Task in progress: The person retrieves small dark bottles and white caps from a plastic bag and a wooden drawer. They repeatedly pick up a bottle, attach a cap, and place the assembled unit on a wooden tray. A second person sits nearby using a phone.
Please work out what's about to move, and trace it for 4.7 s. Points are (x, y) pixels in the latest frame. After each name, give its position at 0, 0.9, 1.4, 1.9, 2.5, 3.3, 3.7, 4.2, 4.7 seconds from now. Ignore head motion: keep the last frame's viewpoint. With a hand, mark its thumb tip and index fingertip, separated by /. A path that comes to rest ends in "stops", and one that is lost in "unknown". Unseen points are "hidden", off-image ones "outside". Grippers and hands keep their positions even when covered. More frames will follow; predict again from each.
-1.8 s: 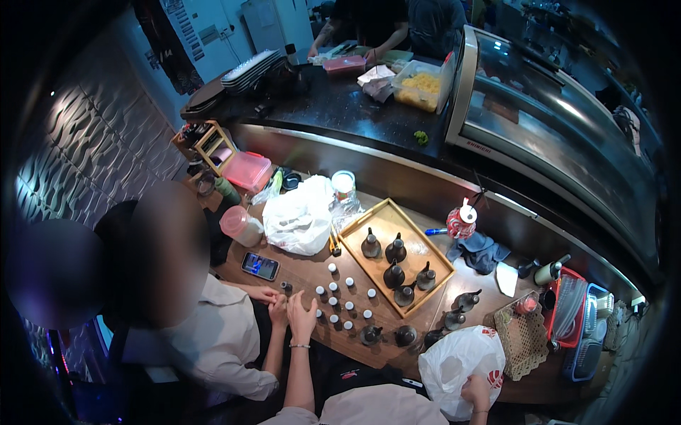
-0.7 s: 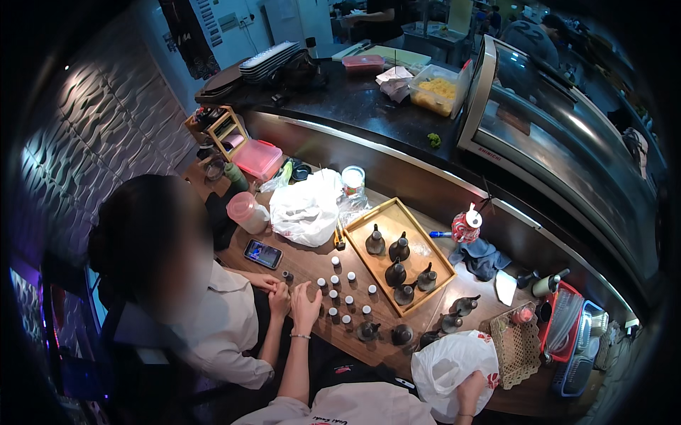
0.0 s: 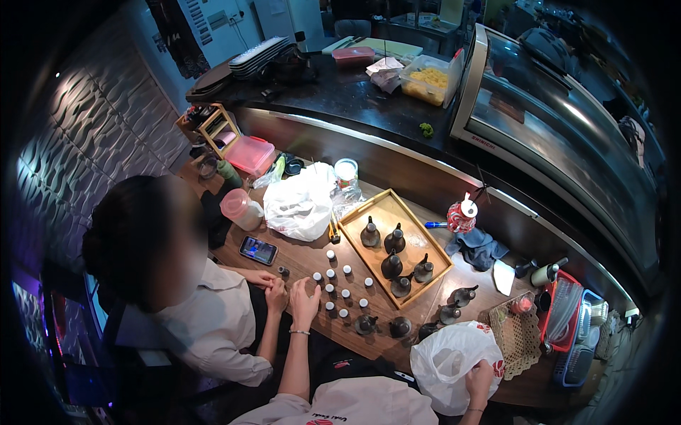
small dark bottle: (283, 272) (283, 272) (284, 267) (326, 247) (359, 261) (388, 297) (394, 297) (396, 300) (403, 296)
white bottle cap: hidden hidden (496, 375) (520, 350) (466, 302) (406, 295) (410, 295) stops
left hand: (318, 288)/(307, 279) (294, 276)/(277, 267) (290, 268)/(276, 255) (327, 252)/(312, 232) (362, 269)/(353, 248) (387, 277)/(393, 294) (389, 273)/(399, 295) (395, 279)/(401, 298) (398, 275)/(408, 293)
right hand: (468, 368)/(474, 366) (482, 368)/(490, 363) (492, 379)/(498, 373) (517, 354)/(522, 342) (461, 310)/(465, 289) (422, 299)/(400, 283) (424, 298)/(403, 285) (409, 298)/(421, 289) (413, 303)/(412, 281)

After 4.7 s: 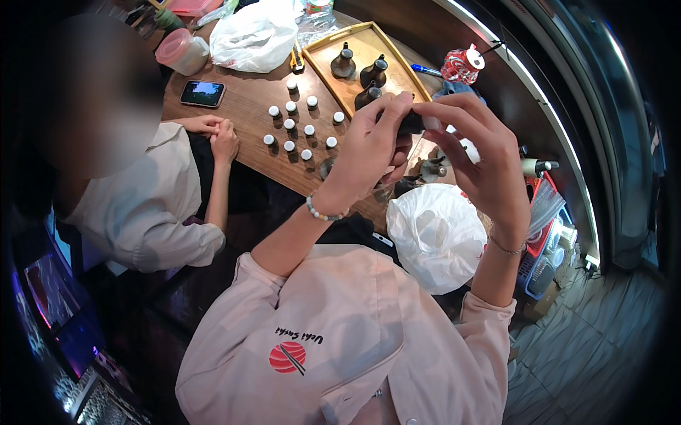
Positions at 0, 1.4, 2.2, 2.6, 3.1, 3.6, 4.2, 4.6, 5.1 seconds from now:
small dark bottle: (410, 122) (394, 124) (252, 101) (242, 110) (268, 111) (268, 111) (268, 111) (268, 111) hidden
white bottle cap: (431, 122) (415, 108) (256, 96) (245, 107) (264, 108) (264, 108) (264, 108) (264, 108) hidden
plain white plastic bag: (436, 237) (436, 237) (436, 237) (436, 237) (450, 243) (467, 263) (477, 346) (487, 318) (450, 276)
white plastic bag with red logo: (458, 199) (458, 199) (458, 199) (458, 199) (458, 199) (452, 213) (434, 236) (433, 231) (433, 213)
left hand: (402, 94)/(411, 123) (399, 102)/(403, 123) (266, 105)/(260, 92) (253, 111)/(245, 103) (267, 114)/(255, 97) (443, 249)/(456, 239) (441, 251)/(448, 233) (442, 203)/(441, 197) (435, 224)/(434, 212)
right hand: (425, 134)/(427, 101) (408, 120)/(422, 118) (483, 242)/(494, 233) (421, 244)/(441, 238) (472, 258)/(478, 254) (464, 277)/(477, 262) (510, 363)/(504, 349) (515, 339)/(513, 325) (473, 288)/(470, 286)

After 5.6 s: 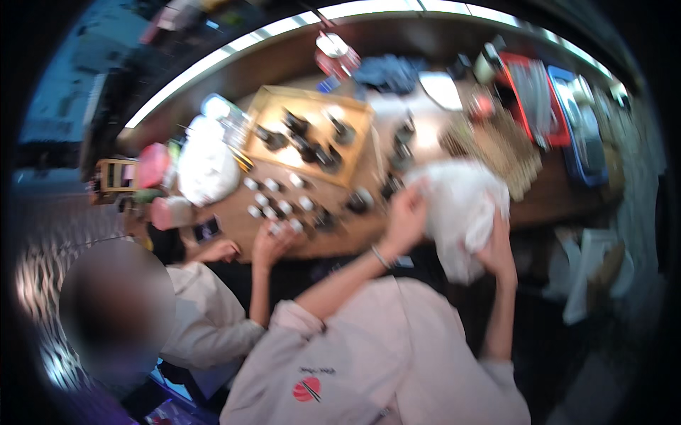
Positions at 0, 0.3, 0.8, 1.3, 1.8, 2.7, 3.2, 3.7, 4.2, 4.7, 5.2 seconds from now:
plain white plastic bag: (466, 218) (461, 214) (446, 207) (459, 209) (448, 209) (449, 214) (458, 210) (458, 210) hidden hidden hidden
white plastic bag with red logo: (438, 186) (429, 188) (437, 189) (437, 189) (437, 203) (454, 204) (451, 208) (452, 210) (437, 226) stops
left hand: (427, 194)/(428, 177) (435, 198)/(443, 187) (461, 207)/(468, 186) (472, 237)/(459, 182) (441, 225)/(457, 201) (433, 203)/(448, 183) (432, 218)/(424, 182) (439, 240)/(456, 217) (461, 200)/(462, 201) (465, 226)/(468, 234) (477, 218)/(470, 237)
right hand: (467, 240)/(493, 196) (479, 214)/(488, 197) (451, 211)/(451, 203) (502, 220)/(501, 214) (482, 209)/(487, 215) (502, 234)/(504, 232) (444, 226)/(451, 210) (461, 224)/(465, 207) (488, 195)/(479, 185) (464, 206)/(460, 206) (480, 224)/(482, 222)

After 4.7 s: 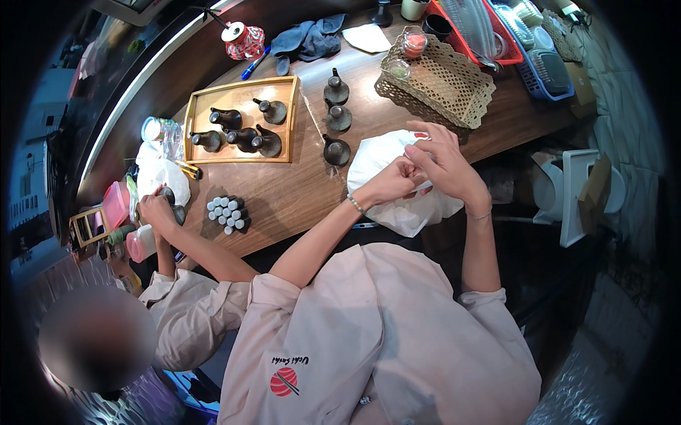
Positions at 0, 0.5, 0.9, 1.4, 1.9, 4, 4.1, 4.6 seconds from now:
left hand: (425, 172)/(430, 179) (434, 160)/(433, 182) (436, 165)/(444, 177) (436, 195)/(445, 183) (432, 184)/(430, 166) (424, 205)/(433, 158) (428, 207)/(442, 164) (408, 197)/(428, 169)
right hand: (414, 152)/(412, 152) (439, 167)/(442, 164) (437, 170)/(440, 171) (447, 172)/(449, 177) (443, 183)/(450, 178) (428, 204)/(440, 208) (437, 205)/(446, 208) (426, 216)/(440, 194)

